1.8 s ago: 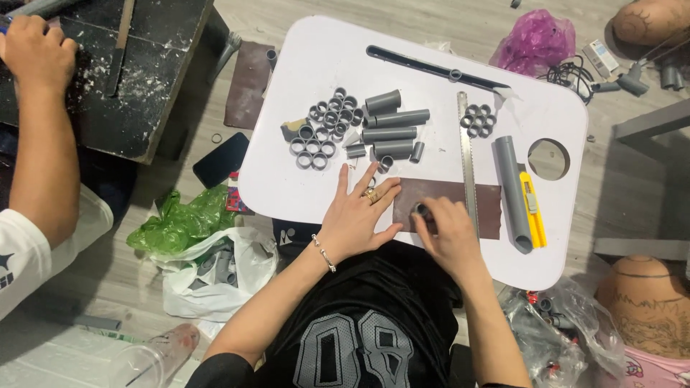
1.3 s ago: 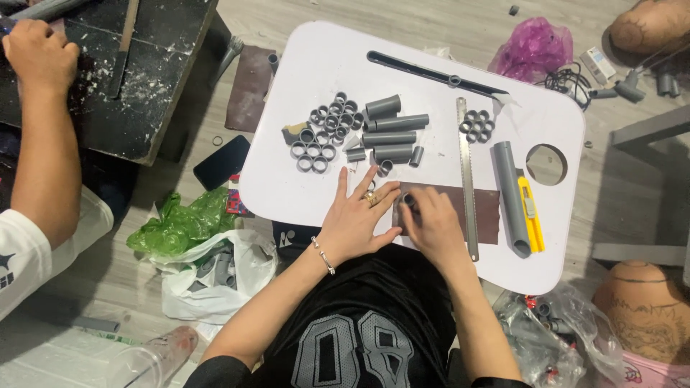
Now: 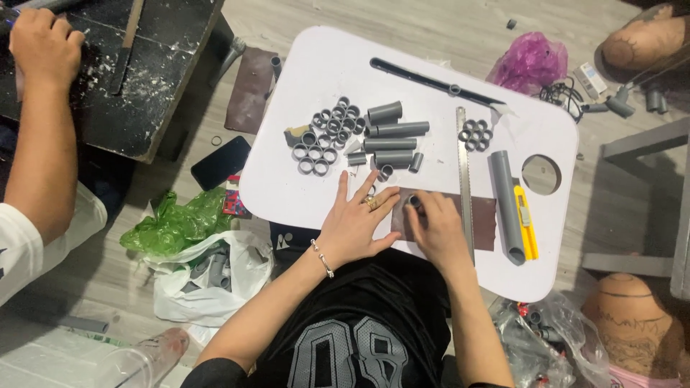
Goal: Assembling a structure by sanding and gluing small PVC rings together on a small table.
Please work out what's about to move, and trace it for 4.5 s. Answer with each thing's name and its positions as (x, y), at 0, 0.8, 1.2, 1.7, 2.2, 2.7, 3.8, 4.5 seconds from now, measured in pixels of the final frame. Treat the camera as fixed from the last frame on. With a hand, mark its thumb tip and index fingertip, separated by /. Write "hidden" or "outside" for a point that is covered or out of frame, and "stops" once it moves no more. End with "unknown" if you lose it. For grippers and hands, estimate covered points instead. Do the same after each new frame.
short gray PVC ring: (415, 202) (410, 215) (409, 216) (415, 202) (405, 210) (412, 208) (407, 211) (408, 218)
right hand: (408, 206)/(413, 194) (400, 220)/(407, 207) (400, 223)/(407, 211) (407, 206)/(412, 194) (399, 215)/(404, 204) (407, 213)/(412, 199) (401, 216)/(407, 205) (400, 223)/(410, 213)

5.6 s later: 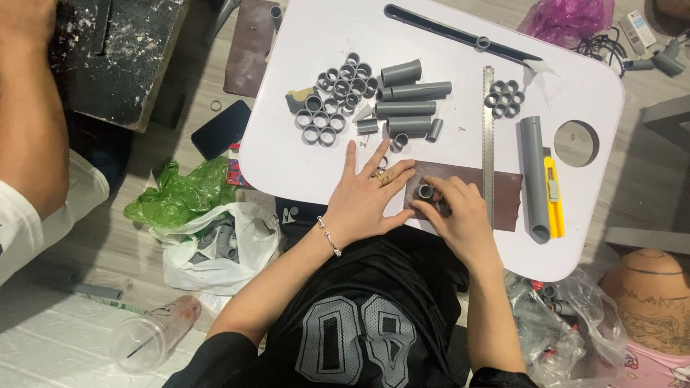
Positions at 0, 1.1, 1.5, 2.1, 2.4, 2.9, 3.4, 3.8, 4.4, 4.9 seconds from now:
short gray PVC ring: (426, 192) (427, 190) (431, 185) (434, 187) (430, 187) (421, 180) (435, 178) (426, 175) (427, 174) (429, 183)
right hand: (414, 203)/(424, 180) (417, 195)/(425, 180) (422, 188)/(429, 174) (424, 190)/(431, 176) (421, 192)/(427, 177) (413, 183)/(418, 169) (427, 182)/(432, 168) (419, 179)/(424, 161) (421, 178)/(426, 163) (421, 188)/(425, 172)

